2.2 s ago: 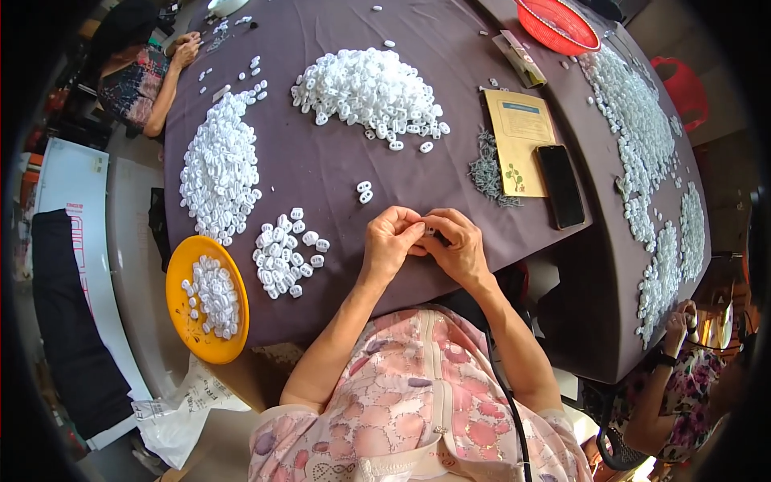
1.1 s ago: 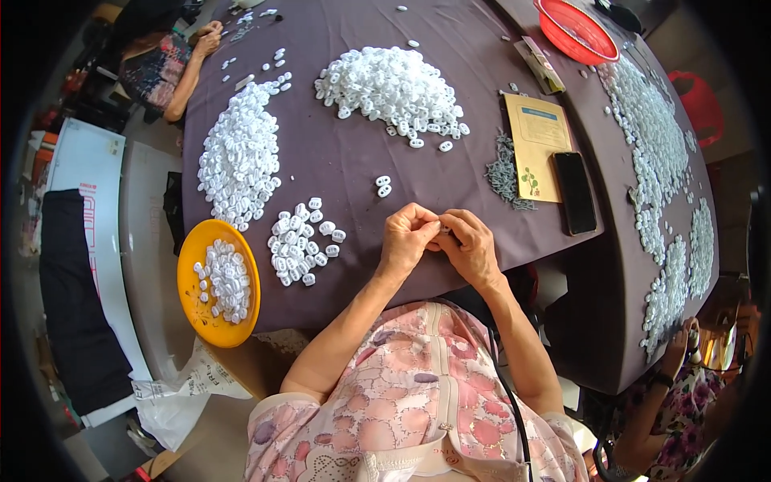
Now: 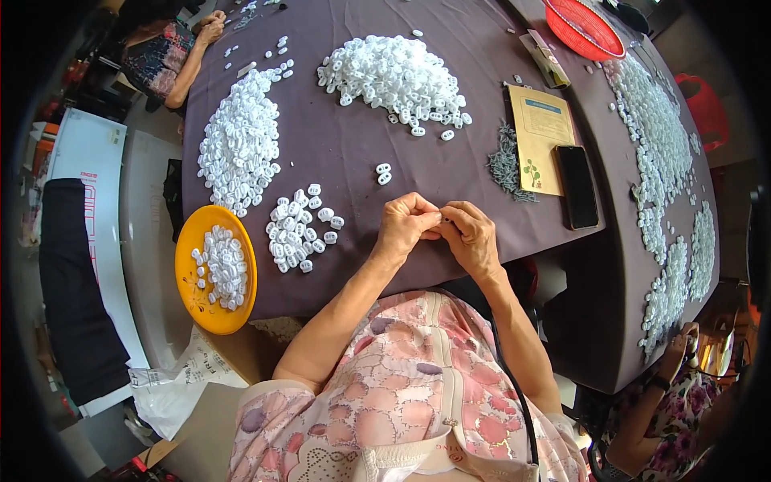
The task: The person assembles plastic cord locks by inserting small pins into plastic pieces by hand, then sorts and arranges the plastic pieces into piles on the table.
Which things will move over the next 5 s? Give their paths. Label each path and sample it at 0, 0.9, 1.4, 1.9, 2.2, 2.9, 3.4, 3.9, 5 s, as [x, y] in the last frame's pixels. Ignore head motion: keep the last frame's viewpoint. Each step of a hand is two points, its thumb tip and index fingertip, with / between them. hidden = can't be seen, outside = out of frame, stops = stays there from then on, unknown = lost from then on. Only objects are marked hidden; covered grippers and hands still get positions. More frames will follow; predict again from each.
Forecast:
white two-hole cord lock shell: [384, 178] [384, 178] [384, 178] [384, 178] [384, 178] [409, 170] [407, 180] stops
left hand: [437, 210]/[436, 211] [319, 207]/[321, 200] [365, 198]/[366, 188] [411, 181]/[416, 169] [393, 136]/[392, 126] [399, 178]/[399, 168] [408, 190]/[407, 181] [406, 189]/[407, 181] [398, 149]/[401, 138]
right hand: [441, 222]/[442, 212] [495, 196]/[497, 190] [494, 193]/[491, 185] [489, 203]/[478, 190] [488, 211]/[478, 194] [491, 201]/[489, 193] [475, 199]/[475, 194] [488, 205]/[485, 195] [485, 209]/[484, 204]

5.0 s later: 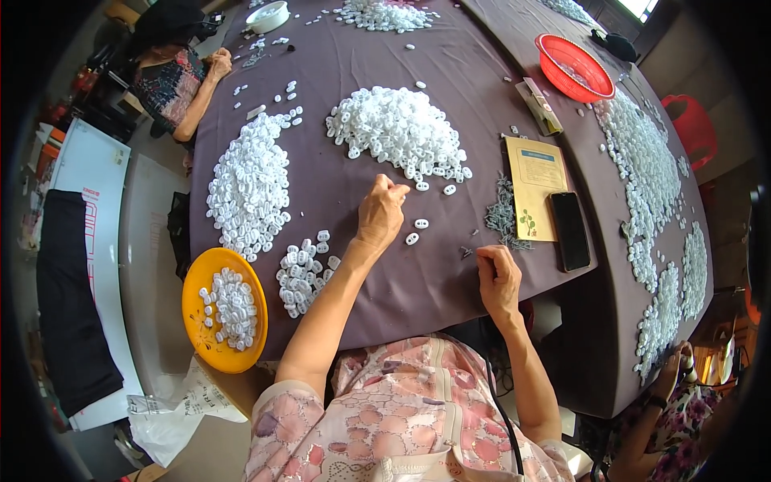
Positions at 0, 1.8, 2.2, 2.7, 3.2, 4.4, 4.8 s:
white two-hole cord lock shell: [412, 239] [412, 239] [412, 239] [412, 239] [412, 239] [412, 239] [442, 253]
small white cord lock plunger: hidden [441, 272] [441, 272] [442, 272] [445, 277] [404, 258] [430, 260]
left hand: [402, 200]/[405, 189] [439, 268]/[444, 265] [439, 269]/[443, 265] [440, 269]/[444, 266] [444, 272]/[446, 272] [399, 255]/[403, 254] [427, 255]/[429, 255]
right hand: [484, 257]/[483, 252] [450, 271]/[448, 268] [450, 272]/[448, 269] [451, 274]/[447, 272] [448, 277]/[450, 271] [420, 241]/[416, 232] [443, 254]/[443, 250]

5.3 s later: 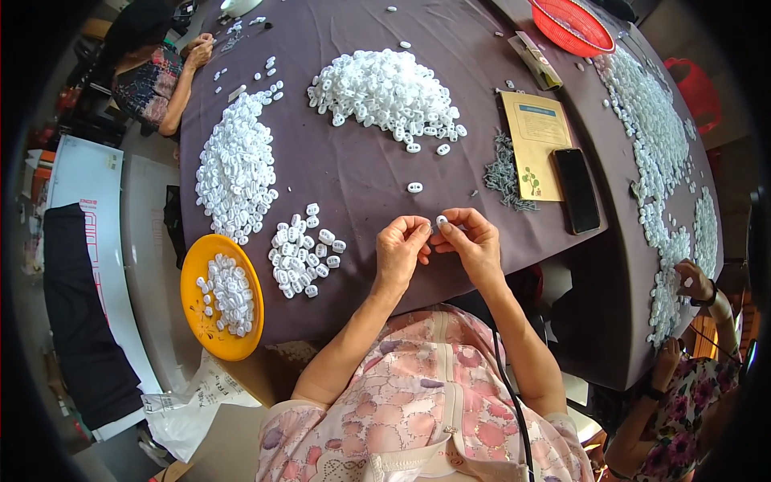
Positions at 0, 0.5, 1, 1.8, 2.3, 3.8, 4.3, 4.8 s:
white two-hole cord lock shell: [441, 221] [440, 222] [436, 222] [436, 218] hidden [441, 238] [351, 242] [337, 237]
left hand: [427, 223]/[429, 223] [428, 224]/[430, 225] [430, 221]/[434, 223] [437, 214]/[441, 216] [434, 218]/[441, 221] [433, 231]/[438, 235] [349, 237]/[347, 242] [364, 232]/[357, 232]
right hand: [444, 222]/[442, 216] [442, 223]/[441, 217] [441, 223]/[441, 217] [441, 229]/[442, 209] [440, 233]/[437, 217] [440, 240]/[439, 226] [476, 220]/[474, 216] [475, 226]/[476, 221]

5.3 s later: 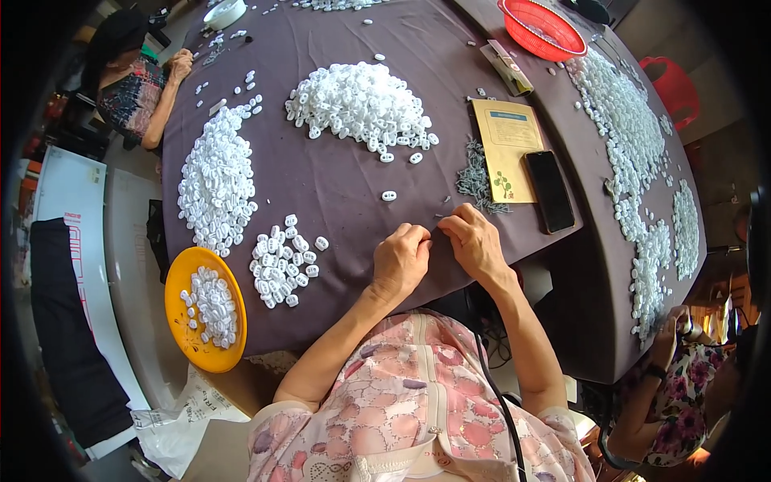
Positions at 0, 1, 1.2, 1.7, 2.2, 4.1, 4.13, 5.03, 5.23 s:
left hand: [427, 240]/[424, 238] [378, 146]/[376, 135] [384, 157]/[384, 149] [379, 149]/[375, 143] [386, 147]/[381, 142] [420, 232]/[420, 226] [421, 235]/[422, 229] [419, 241]/[419, 240] [418, 243]/[419, 242]
right hand: [448, 229]/[446, 225] [460, 223]/[459, 218] [461, 222]/[459, 218] [460, 221]/[459, 218] [459, 219]/[458, 215] [428, 233]/[427, 232] [429, 233]/[427, 232] [426, 245]/[427, 238] [422, 249]/[423, 238]

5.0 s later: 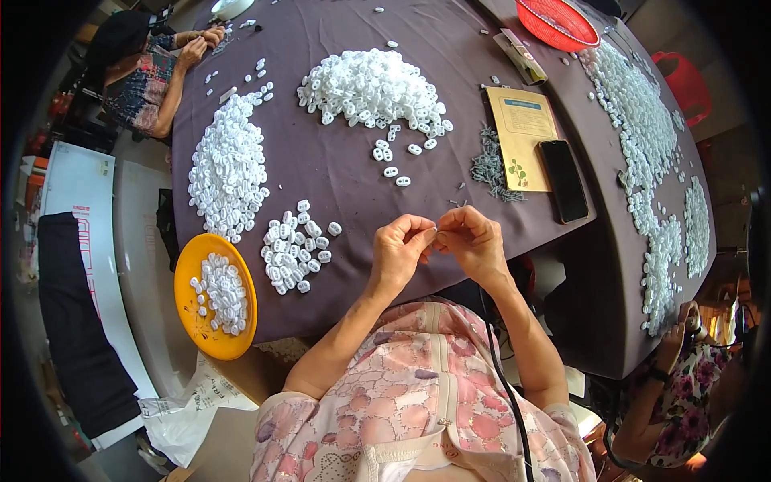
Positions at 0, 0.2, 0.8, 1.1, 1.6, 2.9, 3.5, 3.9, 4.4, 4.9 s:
white two-hole cord lock shell: [402, 181] [402, 181] [402, 181] [402, 181] [402, 181] [402, 181] [402, 181] [402, 181] [404, 181] [428, 213]
small white cord lock plunger: [435, 229] [432, 232] [394, 218] [383, 219] [385, 221] [419, 223] stops
left hand: [433, 228]/[434, 227] [432, 231]/[433, 229] [390, 215]/[391, 213] [377, 217]/[379, 214] [378, 218]/[380, 215] [416, 221]/[417, 220] [415, 223]/[419, 223] [411, 220]/[413, 218] [403, 218]/[405, 214] [409, 217]/[411, 209]
right hand: [441, 233]/[441, 225] [436, 236]/[438, 226] [412, 174]/[410, 168] [426, 182]/[424, 178] [402, 215]/[399, 210] [425, 224]/[423, 226] [425, 226]/[423, 226] [422, 226]/[421, 223] [408, 185]/[408, 179] [429, 212]/[426, 206]

